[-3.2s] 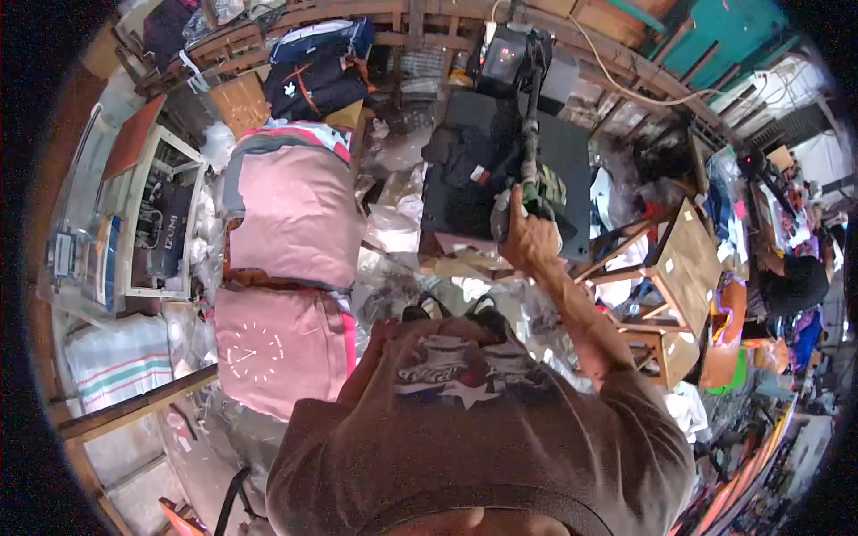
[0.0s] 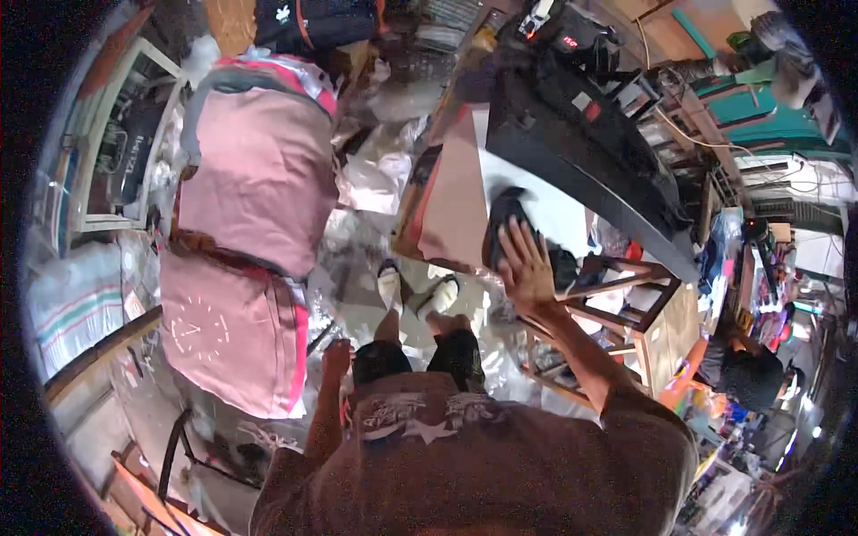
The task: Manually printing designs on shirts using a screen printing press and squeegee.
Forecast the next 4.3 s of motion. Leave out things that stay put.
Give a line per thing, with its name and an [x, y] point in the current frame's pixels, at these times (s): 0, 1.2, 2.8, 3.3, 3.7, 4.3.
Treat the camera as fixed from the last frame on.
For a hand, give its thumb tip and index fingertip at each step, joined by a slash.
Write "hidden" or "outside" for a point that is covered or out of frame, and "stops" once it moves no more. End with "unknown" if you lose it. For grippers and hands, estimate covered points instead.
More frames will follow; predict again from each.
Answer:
black wiping cloth: [516, 234] [570, 260] [614, 141] stops
white cover sheet: [536, 198] [536, 198] [565, 220] [667, 235] [646, 316] [668, 329]
pink shirt panel with clock print: [456, 201] [456, 201] [490, 229] [510, 220] [487, 205] [517, 233]
left hand: [355, 344]/[352, 343] [344, 278]/[350, 282] [394, 252]/[395, 255] [396, 226]/[403, 227] [383, 210]/[379, 200] [384, 243]/[380, 220]
right hand: [526, 235]/[534, 212] [616, 249]/[615, 218] [603, 191]/[600, 173] [710, 260]/[708, 259] [692, 342]/[687, 340] [553, 277]/[558, 276]

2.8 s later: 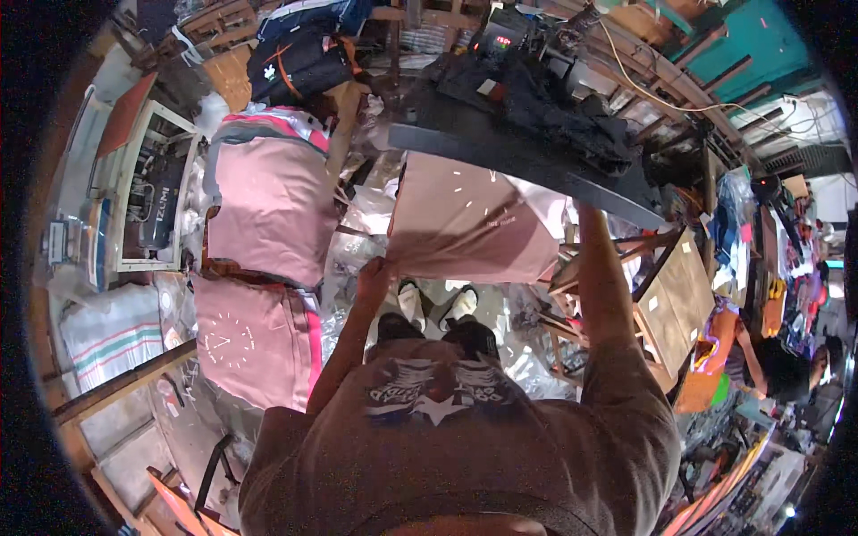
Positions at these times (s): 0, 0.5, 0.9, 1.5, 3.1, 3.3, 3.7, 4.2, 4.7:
white cover sheet: [550, 208] [657, 199] [659, 289] [673, 292] stops
pink shirt panel with clock print: [465, 224] [485, 214] [468, 206] [484, 220] [142, 364] [181, 384] [247, 353] [247, 323] [247, 323]
left hand: [390, 263]/[392, 265] [386, 238]/[395, 239] [375, 226]/[373, 220] [378, 255]/[373, 236] [134, 433]/[127, 423] [195, 435]/[192, 417] [294, 404]/[302, 404] [311, 300]/[307, 295] [312, 255]/[307, 255]
right hand: [578, 171]/[573, 154] [708, 213]/[706, 214] [712, 306]/[707, 305] [539, 261]/[547, 260] [124, 264]/[127, 256] [198, 291]/[203, 281] [293, 296]/[299, 291] [422, 318]/[426, 317] [476, 322]/[475, 325]

